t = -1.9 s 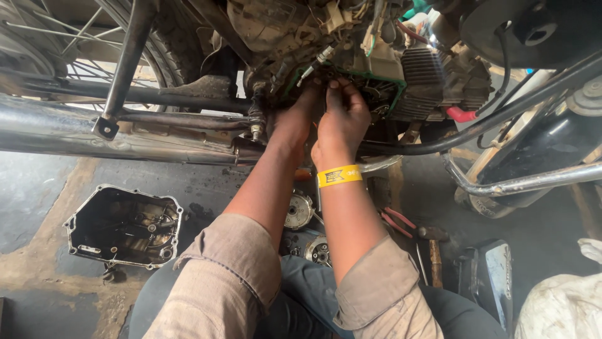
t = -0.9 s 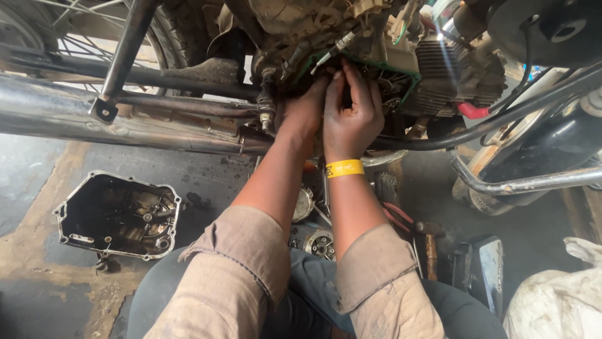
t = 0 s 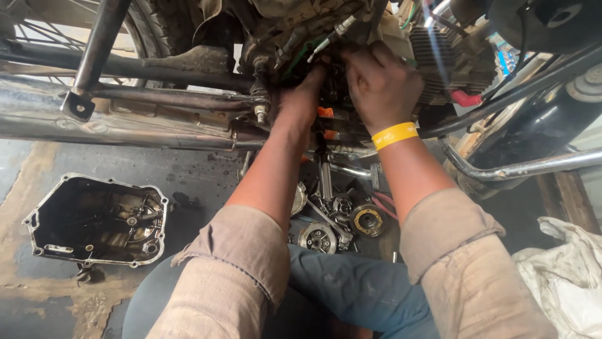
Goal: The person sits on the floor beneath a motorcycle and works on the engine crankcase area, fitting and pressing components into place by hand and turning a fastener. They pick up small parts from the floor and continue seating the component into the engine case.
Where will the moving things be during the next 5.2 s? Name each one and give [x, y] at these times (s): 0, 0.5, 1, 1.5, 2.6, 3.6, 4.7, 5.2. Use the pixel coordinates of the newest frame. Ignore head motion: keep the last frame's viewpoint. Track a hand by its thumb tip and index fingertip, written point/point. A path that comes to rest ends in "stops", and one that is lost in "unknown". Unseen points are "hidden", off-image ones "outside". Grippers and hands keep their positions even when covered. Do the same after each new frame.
left hand: [323, 67]/[293, 72] [320, 68]/[296, 71] [322, 66]/[305, 70] [323, 70]/[294, 80] [322, 74]/[279, 78] [317, 61]/[291, 77] [316, 67]/[297, 74] [316, 75]/[293, 77]
right hand: [354, 59]/[349, 52] [321, 56]/[341, 70] [336, 56]/[347, 58] [339, 62]/[336, 50] [336, 70]/[325, 60] [349, 68]/[333, 57] [350, 80]/[340, 60] [358, 88]/[326, 65]

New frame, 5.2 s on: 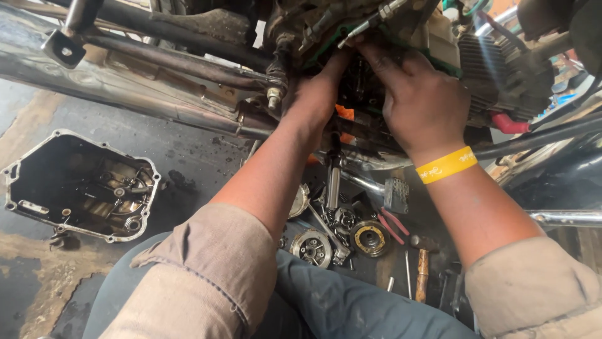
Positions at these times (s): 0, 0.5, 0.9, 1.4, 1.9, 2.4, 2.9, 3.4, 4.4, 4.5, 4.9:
left hand: [346, 53]/[319, 54] [351, 44]/[313, 55] [350, 42]/[318, 54] [354, 39]/[300, 55] [357, 33]/[313, 40] [358, 33]/[313, 33] [359, 31]/[311, 45] [353, 33]/[310, 44] [352, 38]/[308, 49] [350, 38]/[304, 63] [361, 33]/[312, 39]
right hand: [394, 76]/[360, 39] [393, 73]/[365, 42] [388, 72]/[362, 39] [394, 73]/[369, 31] [392, 70]/[373, 31] [396, 77]/[371, 35] [396, 77]/[383, 33] [396, 75]/[368, 33] stops

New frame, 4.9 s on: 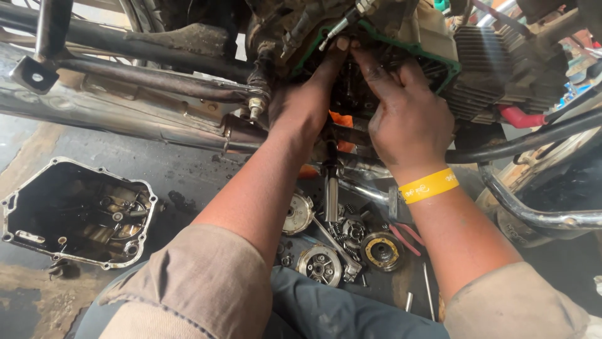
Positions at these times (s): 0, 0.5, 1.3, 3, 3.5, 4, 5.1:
small dark bolt: hidden hidden hidden hidden [370, 271] [393, 89] [338, 38]
left hand: [345, 47]/[301, 56] [344, 46]/[306, 59] [340, 53]/[299, 55] [349, 52]/[294, 61] [347, 51]/[285, 65] [342, 41]/[295, 51] [324, 35]/[306, 48]
right hand: [390, 94]/[357, 46] [390, 94]/[361, 51] [375, 93]/[352, 47] [444, 155]/[423, 152] [373, 279]/[357, 263] [384, 92]/[384, 74] [339, 45]/[341, 33]

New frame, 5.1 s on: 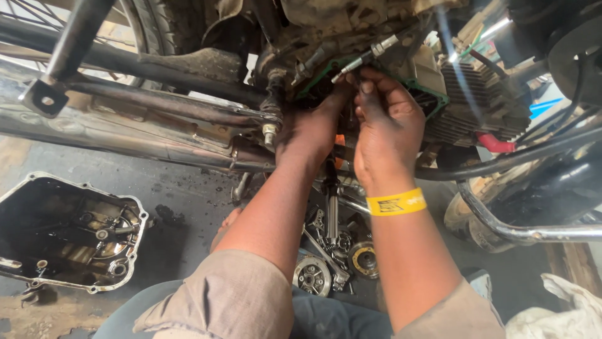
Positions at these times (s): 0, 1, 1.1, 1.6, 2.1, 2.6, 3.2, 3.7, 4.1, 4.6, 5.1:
left hand: [350, 77]/[321, 79] [347, 84]/[316, 80] [344, 86]/[316, 83] [343, 84]/[313, 79] [344, 88]/[311, 92] [350, 82]/[304, 88] [360, 80]/[306, 86] [362, 82]/[313, 82] [361, 81]/[320, 74] [355, 81]/[310, 81] [353, 82]/[317, 75]
right hand: [362, 86]/[363, 74] [355, 86]/[362, 82] [351, 88]/[360, 82] [353, 78]/[362, 91] [353, 79]/[365, 84] [365, 75]/[378, 82] [383, 82]/[386, 85] [382, 78]/[382, 83] [378, 74]/[378, 87] [374, 75]/[377, 89] [370, 72]/[373, 83]

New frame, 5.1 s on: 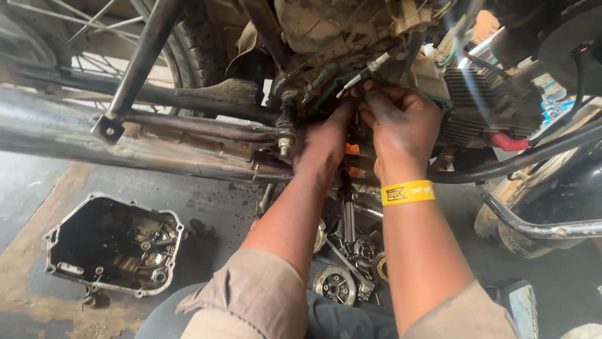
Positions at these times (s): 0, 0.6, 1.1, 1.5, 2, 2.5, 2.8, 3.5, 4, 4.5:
left hand: [355, 95]/[324, 92] [355, 100]/[340, 93] [359, 95]/[333, 92] [357, 100]/[323, 98] [356, 97]/[323, 98] [348, 97]/[325, 87] [347, 100]/[323, 96] [351, 104]/[324, 109] [348, 103]/[327, 98] [350, 101]/[327, 101]
right hand: [370, 85]/[373, 95] [370, 91]/[375, 104] [374, 95]/[379, 106] [375, 87]/[385, 108] [378, 92]/[381, 102] [354, 97]/[363, 90] [355, 93]/[366, 94] [357, 87]/[372, 90] stops

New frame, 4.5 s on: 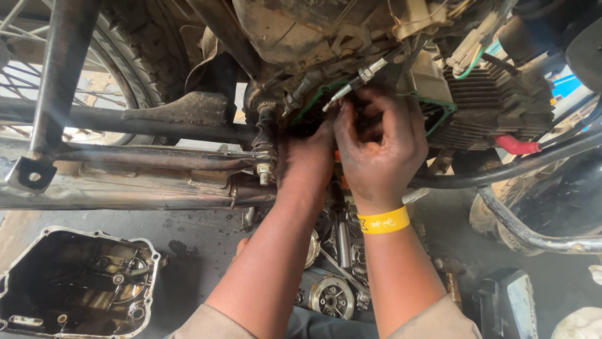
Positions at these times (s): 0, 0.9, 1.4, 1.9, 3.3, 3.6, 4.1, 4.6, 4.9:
left hand: [337, 109]/[310, 105] [336, 109]/[313, 104] [337, 101]/[317, 90] [334, 108]/[315, 103] [333, 107]/[313, 98] [337, 106]/[314, 103] [346, 101]/[330, 91] [346, 95]/[334, 88] [343, 100]/[331, 91]
right hand: [347, 103]/[366, 99] [350, 100]/[364, 97] [350, 95]/[366, 94] [355, 91]/[369, 96] [347, 95]/[362, 95] [354, 94]/[363, 98] [373, 98]/[372, 107] [367, 86]/[367, 96] [365, 84]/[367, 97]

